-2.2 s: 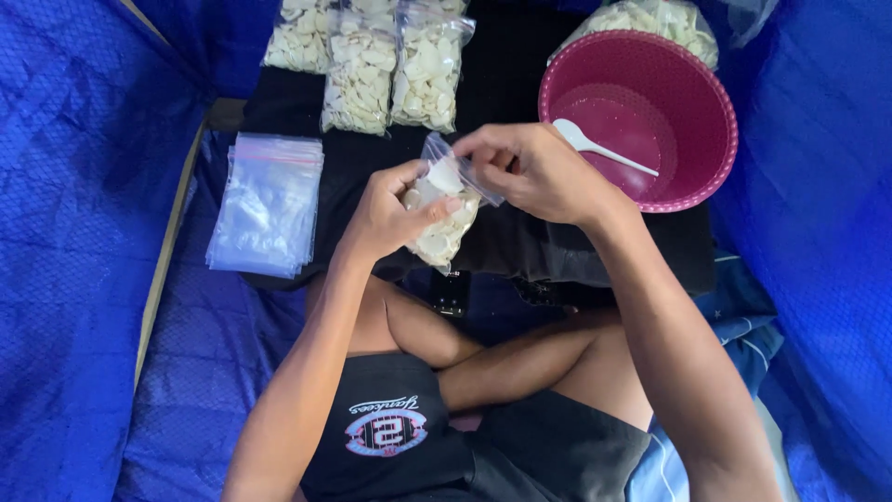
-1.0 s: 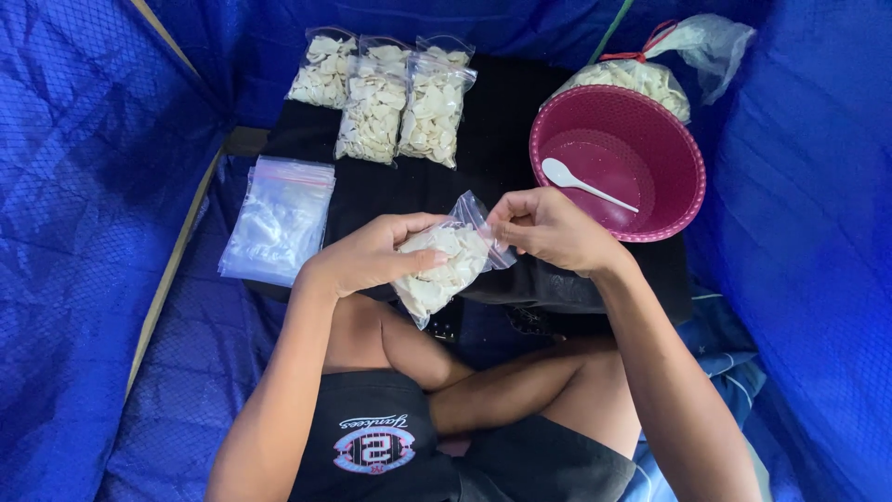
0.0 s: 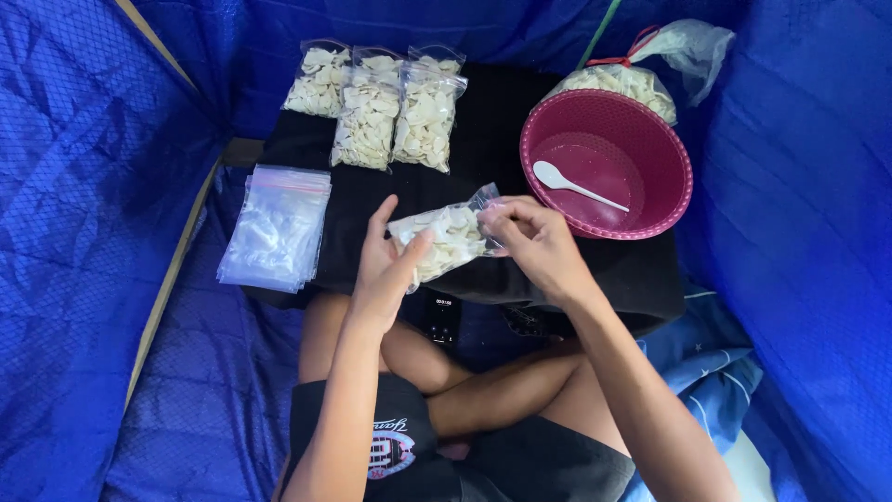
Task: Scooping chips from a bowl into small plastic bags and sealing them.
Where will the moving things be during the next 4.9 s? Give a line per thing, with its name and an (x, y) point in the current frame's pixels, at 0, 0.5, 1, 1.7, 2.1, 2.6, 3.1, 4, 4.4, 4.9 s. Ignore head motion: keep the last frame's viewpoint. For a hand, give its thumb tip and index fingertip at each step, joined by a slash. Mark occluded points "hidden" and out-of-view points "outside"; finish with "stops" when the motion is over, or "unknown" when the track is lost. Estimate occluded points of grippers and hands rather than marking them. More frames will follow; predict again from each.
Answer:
small zip bag of chips: (446, 237) (429, 238) (456, 276) (452, 260) (452, 274) (449, 263) (458, 240) (457, 220) stops
left hand: (427, 235)/(391, 201) (422, 227)/(379, 197) (465, 267)/(459, 261) (446, 247)/(453, 237) (444, 263)/(456, 253) (447, 266)/(452, 241) (457, 246)/(460, 222) (472, 184)/(460, 183) (465, 194)/(451, 189) (457, 174)/(453, 193)
right hand: (485, 217)/(481, 222) (482, 223)/(471, 222) (483, 213)/(472, 221) (489, 211)/(489, 237) (482, 235)/(473, 240) (480, 228)/(482, 246) (495, 190)/(485, 180) (458, 236)/(461, 213) stops

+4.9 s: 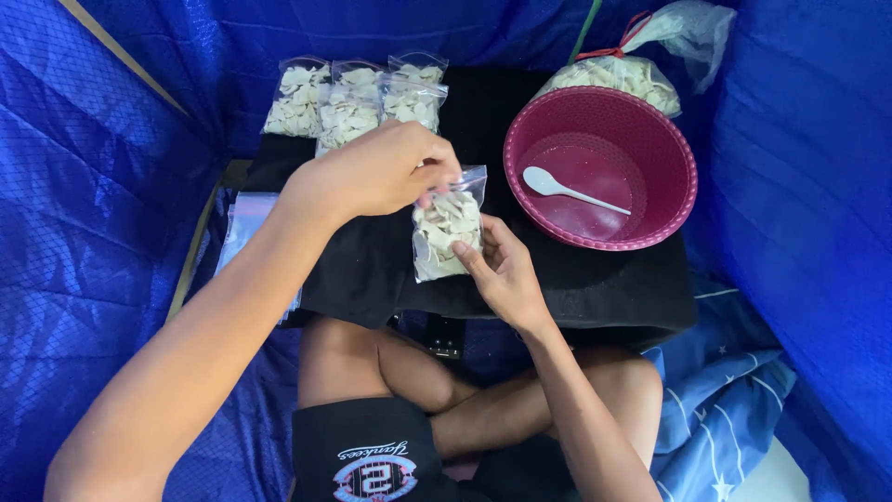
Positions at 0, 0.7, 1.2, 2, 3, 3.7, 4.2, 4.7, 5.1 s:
small zip bag of chips: (449, 227) (447, 232) (450, 228) (459, 214) (456, 210) (455, 208) (385, 245) (428, 228) (434, 227)
magenta plastic bowl: (601, 167) (601, 167) (601, 167) (601, 167) (601, 167) (601, 167) (601, 167) (628, 172) (646, 185)
left hand: (441, 178)/(438, 199) (446, 186)/(439, 203) (446, 184)/(450, 184) (460, 166)/(426, 94) (468, 206)/(461, 191) (457, 191)/(456, 188) (392, 232)/(390, 231) (429, 213)/(430, 207) (434, 211)/(434, 203)
right hand: (452, 244)/(454, 215) (454, 242)/(454, 215) (462, 246)/(462, 219) (465, 233)/(467, 209) (503, 193)/(479, 174) (503, 207)/(481, 199) (506, 251)/(500, 234) (551, 243)/(555, 215) (508, 238)/(505, 210)

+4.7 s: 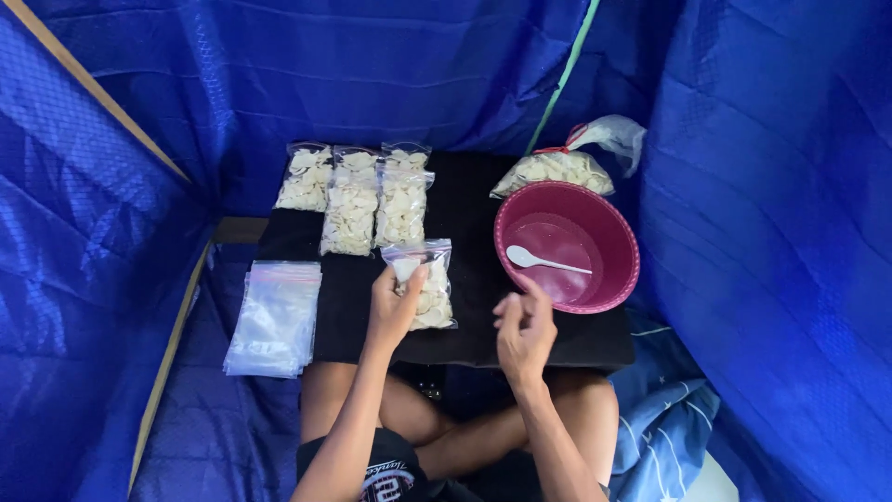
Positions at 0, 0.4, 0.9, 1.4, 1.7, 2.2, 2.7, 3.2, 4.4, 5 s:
small zip bag of chips: (422, 284) (426, 283) (440, 282) (425, 292) (397, 283) (389, 286) (466, 274) (472, 281) (449, 278) (446, 275)
white plastic spoon: (542, 262) (542, 262) (542, 262) (542, 262) (542, 262) (542, 262) (554, 274) (524, 228) (570, 275) (563, 256)
left hand: (424, 274)/(423, 267) (427, 272)/(426, 263) (443, 270)/(444, 262) (428, 278)/(429, 269) (397, 265)/(398, 256) (392, 271)/(392, 263) (476, 268)/(471, 254) (490, 280)/(474, 264) (457, 286)/(443, 240) (455, 264)/(434, 240)
right hand: (515, 297)/(518, 276) (484, 293)/(481, 271) (482, 315)/(477, 291) (557, 319)/(570, 291) (539, 312)/(548, 285) (475, 337)/(472, 315) (565, 279)/(562, 271) (545, 238)/(543, 229) (582, 290)/(588, 277) (480, 270)/(486, 242)

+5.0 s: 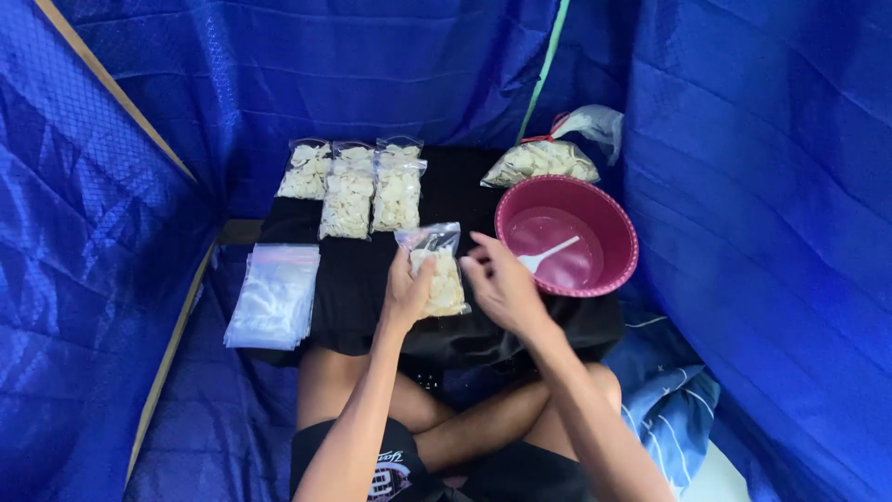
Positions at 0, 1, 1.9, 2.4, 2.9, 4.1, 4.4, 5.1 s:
small zip bag of chips: (433, 269) (417, 265) (413, 260) (415, 266) (411, 270) (419, 265) (413, 237) (413, 233)
left hand: (442, 257)/(421, 237) (406, 272)/(412, 252) (406, 264)/(409, 242) (409, 276)/(411, 251) (406, 270)/(407, 246) (422, 270)/(414, 247) (411, 247)/(399, 229) (408, 240)/(400, 225)
right hand: (466, 263)/(472, 236) (459, 238)/(444, 229) (447, 237)/(440, 240) (433, 247)/(420, 232) (436, 258)/(424, 236) (433, 251)/(429, 245) (463, 259)/(472, 237) (460, 209)/(454, 193)

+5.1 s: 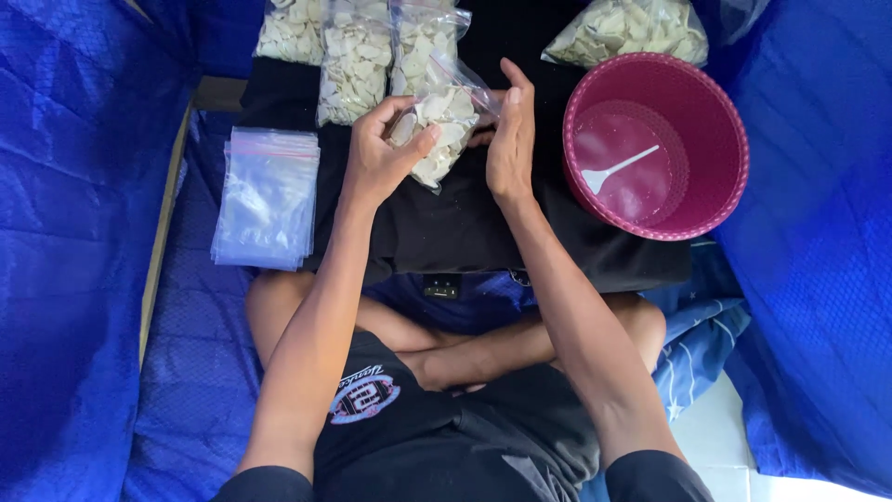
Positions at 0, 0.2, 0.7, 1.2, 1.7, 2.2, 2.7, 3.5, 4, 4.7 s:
small zip bag of chips: (443, 123) (436, 112) (446, 160) (451, 172) (451, 172) (448, 166) (447, 167) (439, 163) (435, 139) (455, 162)
left hand: (436, 134)/(425, 108) (430, 117)/(414, 96) (433, 163)/(427, 145) (446, 185)/(439, 151) (452, 187)/(442, 146) (449, 181)/(437, 132) (458, 183)/(442, 138) (449, 172)/(440, 143) (410, 148)/(424, 117) (500, 117)/(446, 130)
right hand: (518, 92)/(505, 62) (504, 128)/(528, 93) (494, 141)/(516, 97) (488, 143)/(474, 128) (464, 131)/(462, 122) (464, 119)/(456, 122) (481, 136)/(476, 141) (478, 128)/(476, 137) (443, 184)/(470, 125) (426, 195)/(434, 164)

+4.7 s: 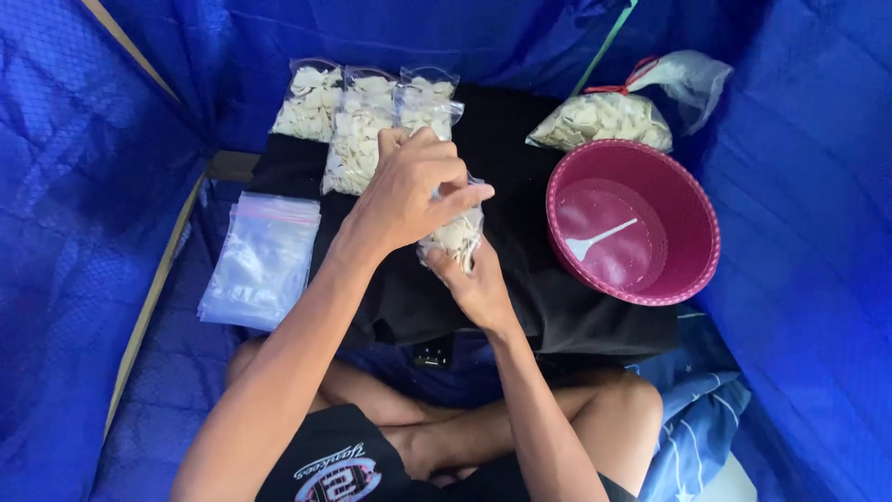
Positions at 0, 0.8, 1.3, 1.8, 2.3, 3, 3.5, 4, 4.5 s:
small zip bag of chips: (454, 229) (466, 213) (471, 226) (467, 223) (471, 225) (473, 218) (479, 219) (471, 221) (470, 233)
left hand: (494, 190)/(448, 200) (455, 211)/(448, 234) (471, 216)/(471, 190) (471, 207)/(475, 188) (451, 192)/(473, 207) (457, 202)/(472, 187) (466, 213)/(472, 184) (447, 196)/(459, 201) (459, 201)/(473, 204)
right hand: (428, 258)/(436, 233) (467, 235)/(460, 217) (514, 220)/(512, 202) (514, 180)/(492, 175) (493, 207)/(487, 199) (511, 185)/(509, 194) (527, 185)/(521, 200) (523, 203)/(494, 197) (504, 217)/(492, 209)

